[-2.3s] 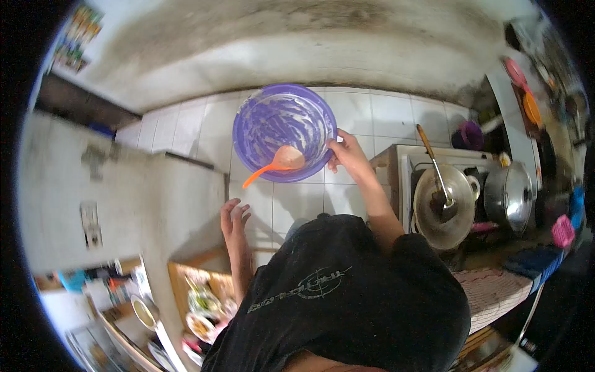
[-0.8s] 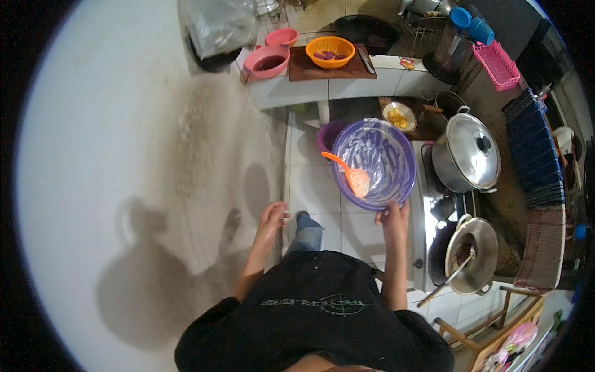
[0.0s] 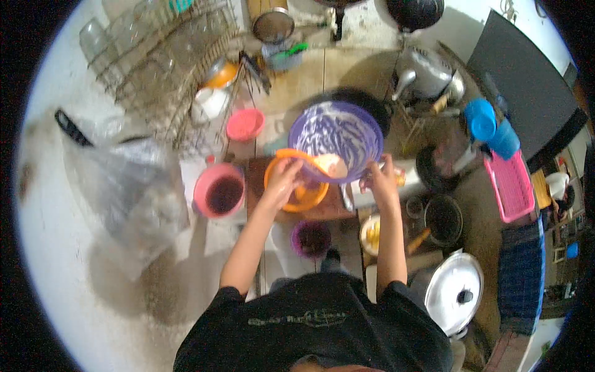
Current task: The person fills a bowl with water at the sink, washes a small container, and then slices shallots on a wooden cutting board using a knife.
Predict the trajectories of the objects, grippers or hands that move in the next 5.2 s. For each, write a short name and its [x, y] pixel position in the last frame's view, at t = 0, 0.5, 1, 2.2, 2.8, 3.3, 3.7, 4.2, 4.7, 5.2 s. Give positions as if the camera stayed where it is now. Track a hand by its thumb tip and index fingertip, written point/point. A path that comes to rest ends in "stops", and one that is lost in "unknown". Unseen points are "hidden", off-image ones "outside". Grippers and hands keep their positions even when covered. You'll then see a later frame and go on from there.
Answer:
purple plastic bowl: [336, 142] [316, 53] [344, 32] [354, 25] [359, 32] [349, 36] [341, 36] [340, 40] [335, 39] [332, 37]
orange plastic spoon: [314, 161] [302, 64] [332, 37] [342, 27] [346, 33] [336, 37] [329, 37] [328, 41] [324, 40] [322, 38]
water tap handle: hidden outside outside outside outside outside [334, 0] stops
left hand: [299, 162]/[302, 158] [293, 61]/[297, 60] [330, 34]/[331, 34] [339, 24]/[340, 25] [343, 30]/[345, 31] [333, 35]/[333, 38] [326, 34]/[325, 37] [324, 39]/[326, 43] [320, 40]/[319, 43] [320, 38]/[321, 40]
right hand: [369, 159]/[375, 155] [353, 38]/[358, 42] outside outside/[352, 0] outside outside [337, 1]/[337, 2] stops

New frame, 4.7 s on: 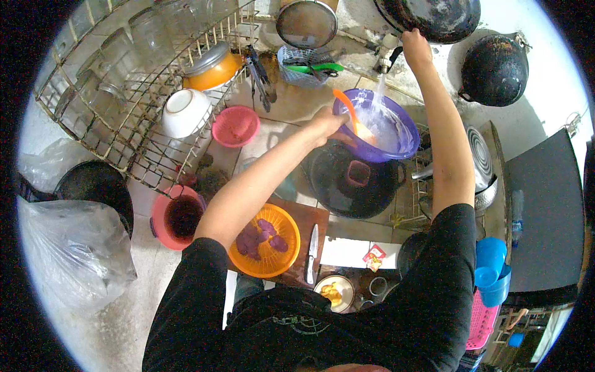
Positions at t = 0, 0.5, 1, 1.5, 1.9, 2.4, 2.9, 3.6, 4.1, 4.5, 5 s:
purple plastic bowl: [376, 126] [373, 117] [370, 109] [370, 105] [372, 98] [373, 104] [373, 116] [361, 128] [362, 135] [369, 141] [372, 146]
orange plastic spoon: [354, 117] [353, 110] [348, 98] [347, 95] [349, 90] [350, 96] [354, 103] [343, 112] [345, 117] [352, 119] [354, 127]
left hand: [348, 117]/[344, 116] [350, 113]/[351, 111] [348, 107]/[346, 106] [349, 98]/[350, 101] [349, 93]/[350, 94] [350, 99]/[351, 101] [352, 110]/[352, 111] [339, 123]/[337, 120] [339, 130]/[338, 128] [346, 138]/[347, 133] [349, 145]/[349, 140]
right hand: [407, 41]/[405, 40] [407, 43]/[405, 40] [404, 43]/[403, 41] [404, 43]/[403, 40] [403, 38]/[403, 36] [419, 47]/[425, 49] [414, 120]/[404, 127] [401, 136]/[395, 137] [403, 142]/[397, 142] [409, 148]/[404, 147] [412, 156]/[406, 153]

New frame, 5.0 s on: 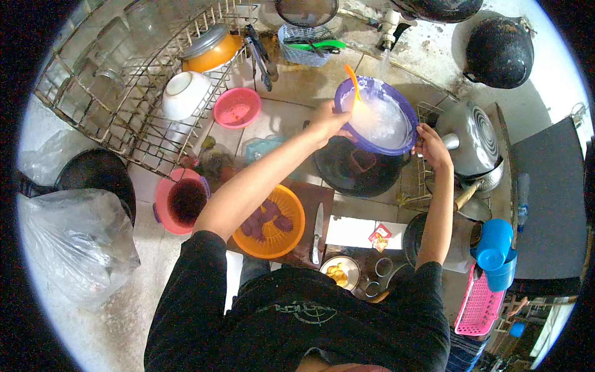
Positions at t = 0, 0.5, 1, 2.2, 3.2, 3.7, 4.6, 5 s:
purple plastic bowl: [377, 115] [368, 119] [357, 111] [311, 124] [264, 136] [266, 137] [269, 123] [277, 110]
orange plastic spoon: [357, 96] [348, 100] [336, 93] [292, 107] [248, 123] [257, 122] [264, 110] [276, 100]
left hand: [352, 113]/[352, 108] [340, 118]/[340, 114] [325, 114]/[323, 108] [273, 128]/[277, 120] [235, 129]/[238, 131] [242, 132]/[241, 133] [245, 113]/[245, 115] [258, 98]/[257, 100]
right hand: [417, 126]/[411, 124] [411, 131]/[405, 128] [398, 121]/[393, 122] [345, 136]/[347, 135] [283, 138]/[288, 132] [283, 140]/[290, 135] [283, 130]/[290, 129] [287, 116]/[294, 115]

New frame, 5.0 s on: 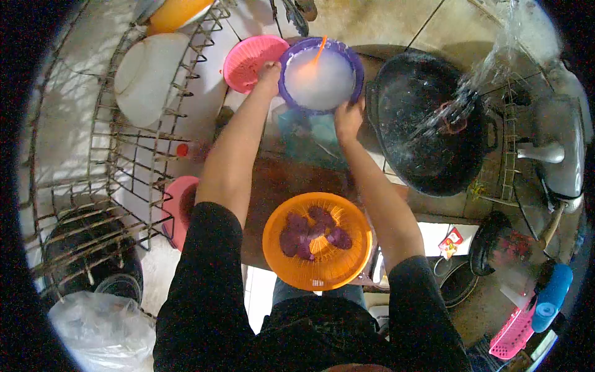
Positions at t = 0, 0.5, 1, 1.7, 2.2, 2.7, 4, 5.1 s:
purple plastic bowl: [321, 76] [334, 72] stops
orange plastic spoon: [316, 60] [335, 59] [337, 62] [334, 70] stops
small translucent pink square container: [452, 117] [452, 117] [452, 117] [452, 117] [452, 117] [452, 117] [449, 105] [417, 86]
left hand: [281, 62]/[280, 65] [305, 58]/[306, 60] [300, 52]/[290, 48] outside unknown
right hand: [346, 96]/[358, 92] [357, 86]/[366, 89] [333, 129]/[338, 123] unknown

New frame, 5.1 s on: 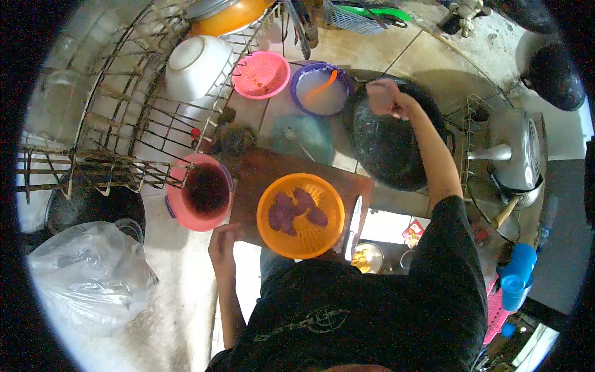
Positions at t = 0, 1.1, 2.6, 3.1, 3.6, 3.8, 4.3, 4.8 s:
small translucent pink square container: [382, 97] [341, 57] [365, 79] [375, 70] [375, 138] [368, 121] [363, 65] [394, 140]
left hand: [230, 231]/[234, 226] [196, 208]/[200, 204] [204, 240]/[208, 236] [193, 242]/[197, 238] [224, 246]/[225, 240] [221, 254]/[223, 248] [204, 259]/[207, 253] [224, 257]/[228, 252]
right hand: [385, 92]/[384, 98] [330, 58]/[354, 52] [360, 63]/[380, 76] [348, 63]/[375, 64] [371, 127]/[382, 135] [372, 112]/[362, 116] [333, 67]/[367, 62] [377, 139]/[401, 139]

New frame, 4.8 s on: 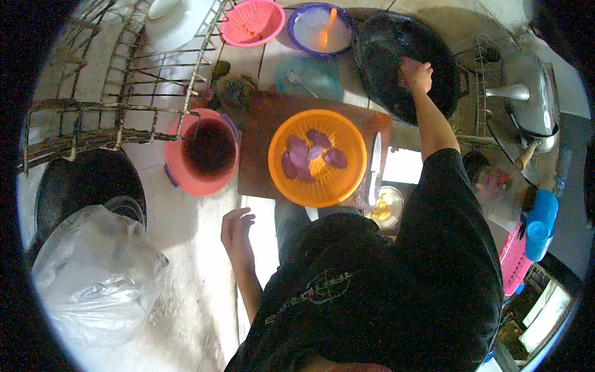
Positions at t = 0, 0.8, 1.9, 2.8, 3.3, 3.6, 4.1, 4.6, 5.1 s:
small translucent pink square container: [410, 73] [356, 22] [404, 77] [404, 77] hidden hidden hidden hidden hidden
left hand: [239, 217]/[243, 210] [249, 244]/[249, 234] [356, 307]/[367, 300] outside outside outside outside outside outside
right hand: [400, 64]/[426, 65] [359, 15]/[382, 9] [503, 201]/[502, 186] [306, 364]/[313, 361] outside outside outside outside outside

